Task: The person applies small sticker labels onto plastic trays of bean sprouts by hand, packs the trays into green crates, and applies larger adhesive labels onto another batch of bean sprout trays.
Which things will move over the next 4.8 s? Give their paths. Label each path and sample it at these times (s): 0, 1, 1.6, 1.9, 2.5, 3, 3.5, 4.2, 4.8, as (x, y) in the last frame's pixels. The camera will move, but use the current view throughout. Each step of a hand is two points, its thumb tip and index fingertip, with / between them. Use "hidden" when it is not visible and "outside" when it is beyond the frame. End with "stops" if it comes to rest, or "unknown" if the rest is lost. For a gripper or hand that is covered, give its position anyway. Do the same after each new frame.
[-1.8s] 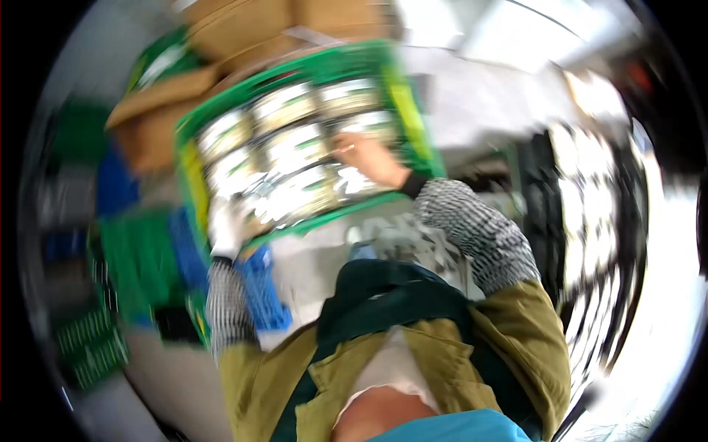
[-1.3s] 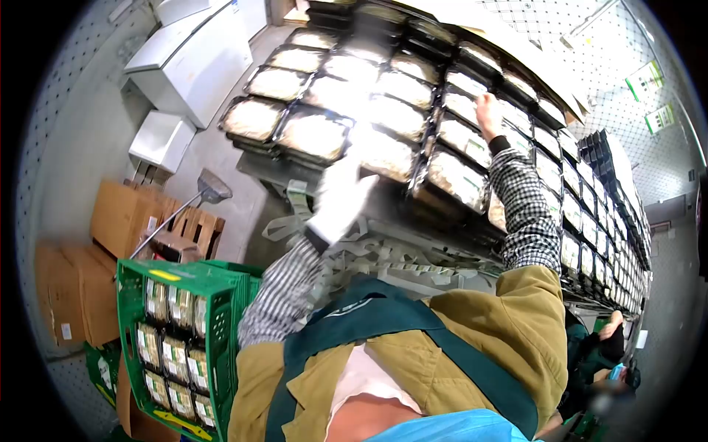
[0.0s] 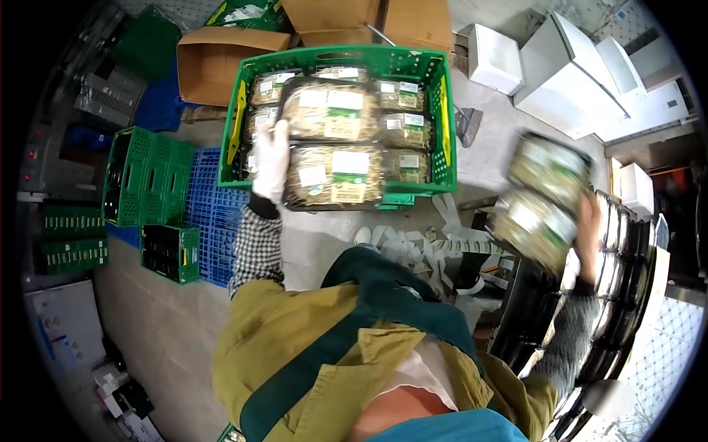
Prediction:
pair of bean sprout trays: (332, 144) (319, 144) (350, 131) (332, 139) (332, 139) (332, 139) (332, 139) hidden hidden
pair of bean sprout trays: (542, 199) (401, 142) (394, 144) (407, 152) (407, 152) (407, 152) (407, 152) hidden hidden
pair of bean sprout trays: hidden hidden hidden (545, 427) (525, 420) (539, 382) (248, 220) (274, 193) (271, 167)
pair of bean sprout trays: hidden hidden hidden (580, 417) (562, 403) (590, 391) (387, 124) (407, 134) (407, 134)
left hand: (283, 123)/(283, 122) (278, 114)/(279, 108) (380, 115)/(382, 97) (546, 238)/(558, 221) (539, 401)/(540, 392) (543, 329)/(544, 316) (203, 220)/(200, 213) (244, 163)/(242, 151) (228, 146)/(219, 133)
right hand: (582, 199)/(583, 191) (397, 136)/(399, 109) (419, 128)/(417, 111) (576, 343)/(582, 339) (560, 416)/(552, 420) (607, 378)/(611, 378) (442, 143)/(447, 138) (318, 108)/(309, 75) (279, 157)/(258, 122)

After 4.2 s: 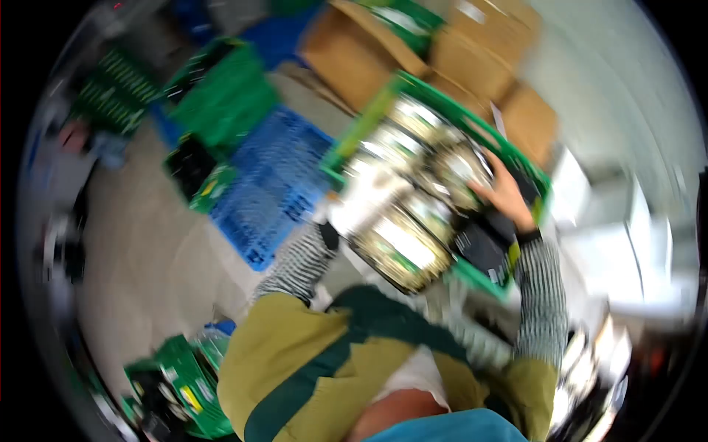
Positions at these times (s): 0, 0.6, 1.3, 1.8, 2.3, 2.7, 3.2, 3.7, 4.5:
pair of bean sprout trays: (412, 230) (410, 201) (451, 197) (451, 197) (451, 197) (451, 197) (451, 197) (451, 197) hidden
pair of bean sprout trays: hidden hidden hidden outside outside outside (476, 392) (266, 216) (312, 220)
pair of bean sprout trays: hidden hidden hidden outside outside outside outside (435, 146) hidden
left hand: (403, 187)/(404, 173) (407, 165)/(401, 145) (461, 207)/(464, 187) outside outside outside (469, 354)/(461, 346) (227, 205)/(228, 207) (295, 188)/(290, 182)
right hand: (472, 182)/(481, 150) (423, 199)/(425, 157) (484, 328)/(495, 318) outside outside outside outside (473, 186)/(476, 181) (374, 182)/(370, 155)

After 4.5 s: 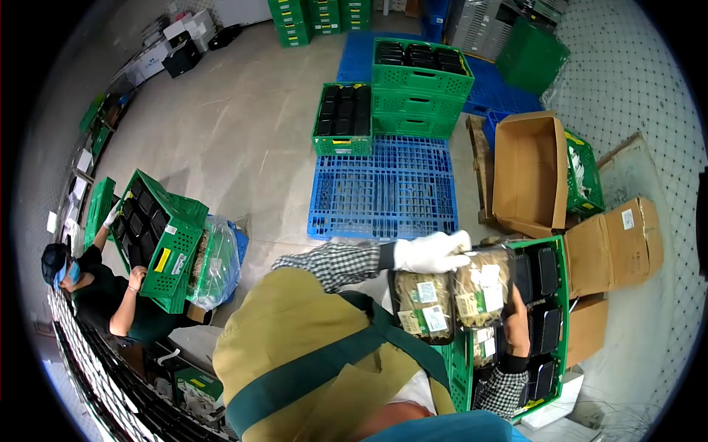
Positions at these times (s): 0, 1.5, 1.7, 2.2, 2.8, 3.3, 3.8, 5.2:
green plastic crate: (514, 329) (506, 333) (507, 329) (474, 283) (443, 170) (441, 76) (422, 39) (421, 42)
pair of bean sprout trays: (456, 296) (502, 285) (501, 283) (442, 251) (386, 129) (400, 50) (392, 33) (397, 26)
brown cardboard scrap: hidden hidden hidden hidden hidden hidden (372, 52) (390, 62)
left hand: (467, 263)/(463, 252) (515, 256)/(509, 248) (518, 253)/(505, 249) (451, 205)/(439, 212) (384, 100)/(376, 107) (383, 40)/(378, 48) (378, 26)/(376, 31) (371, 43)/(363, 46)
right hand: (501, 306)/(510, 283) (515, 413)/(512, 419) (519, 409)/(510, 414) (521, 361)/(514, 370) (535, 229)/(535, 242) (527, 83)/(529, 90) (482, 42)/(485, 47) (466, 35)/(471, 32)

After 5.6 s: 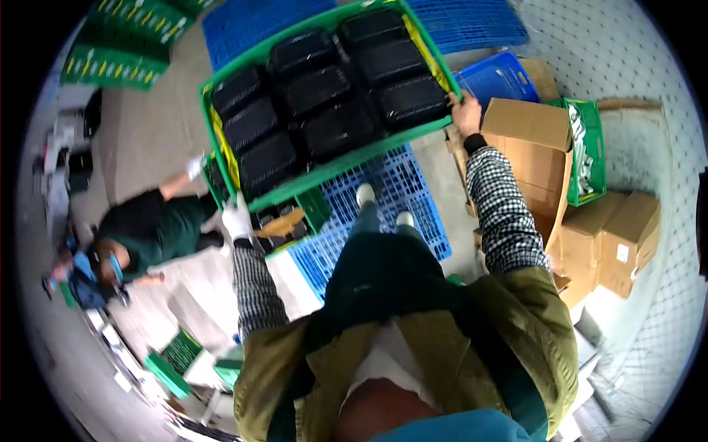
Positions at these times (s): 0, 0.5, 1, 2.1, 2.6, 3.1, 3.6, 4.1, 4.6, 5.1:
green plastic crate: (326, 102) (473, 344) stops
green plastic crate: hidden (482, 357) (482, 357) (476, 356) (491, 355) (481, 342) (484, 364) (494, 358) stops
brown cardboard scrap: (279, 225) (433, 258) (445, 412) hidden hidden hidden hidden hidden hidden hidden
left hand: (240, 197)/(237, 199) (441, 241)/(445, 224) (458, 376)/(466, 371) (496, 364)/(503, 360) (525, 365)/(531, 366) (465, 366)/(469, 361) (472, 377)/(473, 374) (462, 418)/(473, 420) outside outside
right hand: (451, 93)/(457, 91) (413, 285)/(429, 247) (437, 415)/(436, 414) (426, 411)/(427, 411) (485, 365)/(486, 364) (484, 368)/(486, 368) (499, 401)/(506, 403) (458, 421)/(460, 420) outside outside

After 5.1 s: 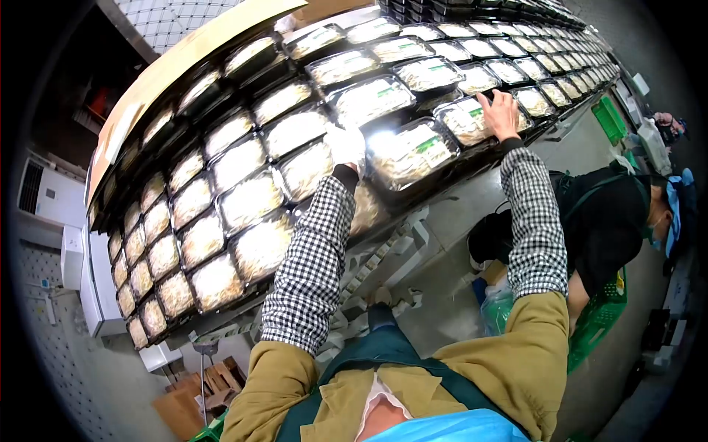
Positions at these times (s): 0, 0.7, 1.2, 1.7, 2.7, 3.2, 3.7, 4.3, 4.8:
pair of bean sprout trays: (393, 127) (349, 132) outside outside outside hidden hidden hidden hidden
pair of bean sprout trays: (454, 97) (449, 93) (167, 367) outside outside stops
strip of large adhesive labels: (220, 342) (220, 342) (220, 342) (220, 342) (218, 332) (212, 333) (199, 351) (163, 364) (169, 353)
green and white adhesive label: hidden hidden hidden hidden hidden hidden hidden (156, 363) (135, 327)
left hand: (347, 120)/(334, 126) (327, 118)/(317, 112) outside outside (190, 339)/(185, 339) (198, 328)/(200, 328) (180, 350)/(183, 351) (151, 367)/(157, 367) (159, 368)/(161, 364)
right hand: (478, 96)/(493, 93) (466, 60)/(462, 58) (121, 318)/(110, 302) outside (303, 372)/(305, 369) (308, 340)/(310, 336) (186, 365)/(185, 341) (156, 380)/(157, 370) (131, 327)/(130, 324)

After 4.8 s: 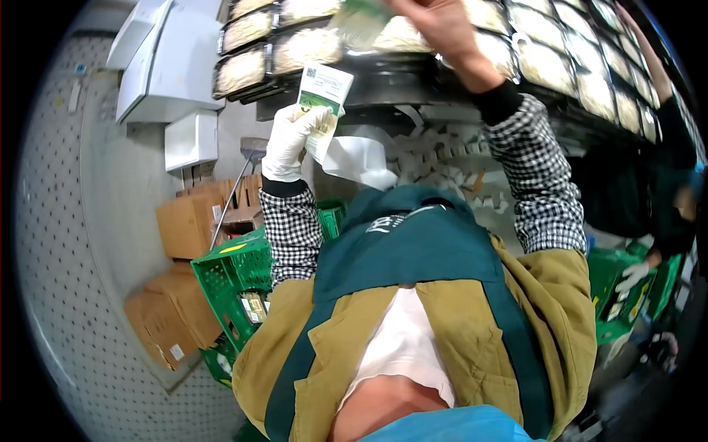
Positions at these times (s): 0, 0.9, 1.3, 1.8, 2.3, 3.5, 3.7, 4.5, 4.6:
strip of large adhesive labels: (323, 108) (213, 110) (208, 94) (207, 91) (218, 102) (208, 89) (191, 74) (214, 75) (222, 61)
green and white adhesive label: (361, 20) (240, 74) (237, 69) (237, 69) (237, 69) (237, 69) hidden hidden hidden
green and white adhesive label: (325, 88) (217, 100) (216, 83) (197, 80) (255, 25) (251, 31) stops
green and white adhesive label: hidden hidden hidden hidden (259, 98) (247, 1) stops
green and white adhesive label: hidden hidden hidden hidden hidden (196, 84) (182, 64) outside outside
left hand: (323, 114)/(329, 110) (218, 114)/(223, 110) (208, 79)/(217, 74) (224, 79)/(227, 72) (218, 104)/(223, 97) (208, 104)/(211, 99) (204, 73)/(201, 63) (214, 97)/(216, 94) (225, 88)/(227, 87)
right hand: (395, 5)/(385, 2) (233, 81)/(234, 62) (209, 76)/(205, 69) (204, 56)/(193, 59) (250, 37)/(258, 13) (214, 27)/(223, 16) (184, 59)/(181, 54) outside outside

